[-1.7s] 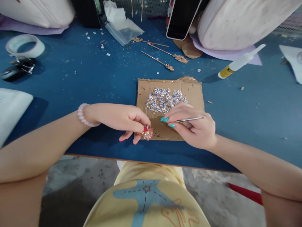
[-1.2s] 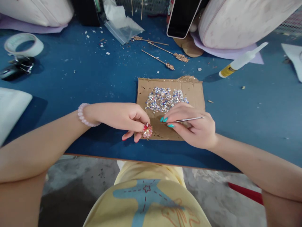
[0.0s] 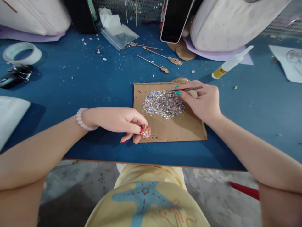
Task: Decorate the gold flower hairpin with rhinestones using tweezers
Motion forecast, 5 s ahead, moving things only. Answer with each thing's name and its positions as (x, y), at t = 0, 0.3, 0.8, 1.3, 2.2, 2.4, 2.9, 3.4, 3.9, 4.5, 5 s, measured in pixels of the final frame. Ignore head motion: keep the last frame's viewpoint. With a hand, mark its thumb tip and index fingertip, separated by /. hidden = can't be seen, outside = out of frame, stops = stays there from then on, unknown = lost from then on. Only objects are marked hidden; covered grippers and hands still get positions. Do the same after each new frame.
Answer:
metal tweezers: (185, 90) (182, 95) (183, 99) (183, 97) (181, 101) stops
right hand: (178, 91)/(176, 90) (174, 98)/(170, 96) (174, 102)/(171, 102) (176, 98)/(172, 98) (174, 101)/(170, 103) stops

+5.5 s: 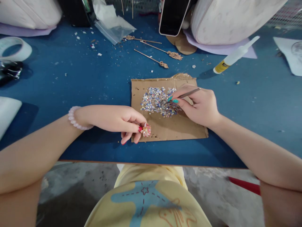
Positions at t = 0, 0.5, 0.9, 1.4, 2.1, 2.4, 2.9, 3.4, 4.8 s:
gold hairpin with pink flower: (146, 130) (146, 130) (146, 129) (146, 127) (146, 125) (147, 128) (147, 128) (147, 128) (130, 79)
metal tweezers: (183, 96) (177, 109) (175, 110) (175, 114) (178, 120) (176, 123) (174, 125) (173, 125) (253, 148)
left hand: (140, 135)/(137, 140) (134, 137)/(139, 140) (135, 136)/(138, 140) (138, 134)/(140, 137) (143, 132)/(143, 135) (141, 135)/(143, 136) (141, 136)/(143, 136) (141, 137)/(142, 136) (144, 85)/(142, 83)
right hand: (174, 97)/(170, 102) (168, 110)/(165, 116) (168, 111)/(164, 117) (167, 113)/(165, 120) (167, 120)/(162, 127) (163, 123)/(160, 129) (161, 124)/(159, 129) (162, 124)/(159, 131) (254, 191)/(210, 151)

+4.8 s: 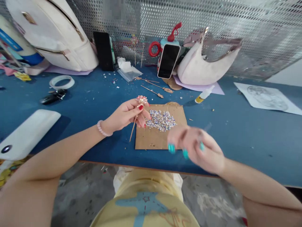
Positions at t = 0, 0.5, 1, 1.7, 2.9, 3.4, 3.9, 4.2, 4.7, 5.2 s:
gold hairpin with pink flower: (140, 105) (133, 96) (134, 96) (135, 97) (133, 102) (133, 103) (133, 102) (134, 100) (136, 99) (138, 99)
metal tweezers: (199, 140) (208, 156) (225, 187) (170, 163) (157, 112) (159, 113) (159, 114) (160, 123) (158, 124) (157, 129)
left hand: (148, 109)/(147, 107) (139, 98)/(139, 96) (139, 99)/(141, 94) (140, 99)/(142, 95) (140, 103)/(139, 99) (140, 104)/(141, 103) (140, 103)/(142, 100) (141, 102)/(141, 100) (142, 100)/(141, 102) (144, 101)/(143, 104)

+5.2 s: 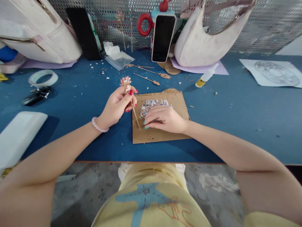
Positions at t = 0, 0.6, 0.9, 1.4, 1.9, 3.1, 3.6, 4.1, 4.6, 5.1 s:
gold hairpin with pink flower: (128, 89) (133, 91) (133, 91) (136, 91) (138, 92) (139, 93) (141, 93) stops
metal tweezers: (155, 120) (156, 113) (155, 113) (158, 110) (160, 107) (167, 105) (172, 100) stops
left hand: (136, 91)/(136, 94) (135, 99)/(142, 95) (135, 101)/(142, 97) (136, 104)/(144, 104) (137, 105)/(148, 107) (142, 106)/(148, 109) (143, 109)/(148, 111) (145, 110)/(149, 114) stops
right hand: (143, 126)/(145, 127) (148, 115)/(145, 116) (147, 115)/(145, 116) (150, 110)/(147, 112) (151, 109)/(148, 110) (158, 107)/(155, 107) (163, 100)/(158, 103) (162, 101)/(157, 103) (162, 101)/(156, 103) (162, 101)/(159, 104)

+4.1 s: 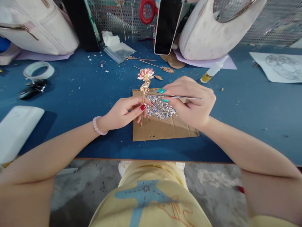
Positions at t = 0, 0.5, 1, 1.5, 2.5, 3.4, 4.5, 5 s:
gold hairpin with pink flower: (145, 87) (144, 86) (144, 86) (146, 87) (146, 91) (147, 92) stops
metal tweezers: (175, 96) (174, 97) (177, 97) (178, 97) (183, 94) (184, 101) (185, 92) (184, 94)

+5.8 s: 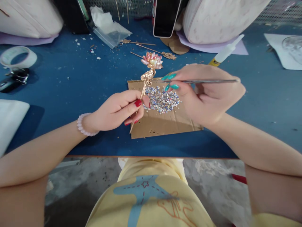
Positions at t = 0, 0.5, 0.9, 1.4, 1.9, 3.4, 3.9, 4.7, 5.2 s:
gold hairpin with pink flower: (147, 79) (148, 80) (149, 80) (145, 78) (143, 92) (149, 108) (152, 110) stops
metal tweezers: (193, 81) (202, 72) (199, 78) (193, 88) (184, 92) (201, 113) (196, 115) (198, 119) (196, 122)
left hand: (145, 102)/(147, 110) (145, 103)/(147, 110) (145, 104)/(146, 112) (140, 101)/(145, 112) (144, 95)/(140, 108) (155, 111)/(148, 121) (157, 116)/(150, 125) (158, 119)/(150, 126) (154, 118)/(149, 124)
right hand: (172, 81)/(167, 86) (177, 80)/(168, 78) (172, 87)/(171, 85) (170, 92)/(159, 93) (162, 105)/(157, 104) (170, 116)/(170, 116) (167, 114)/(166, 118) (167, 118)/(166, 120) (168, 117)/(166, 120)

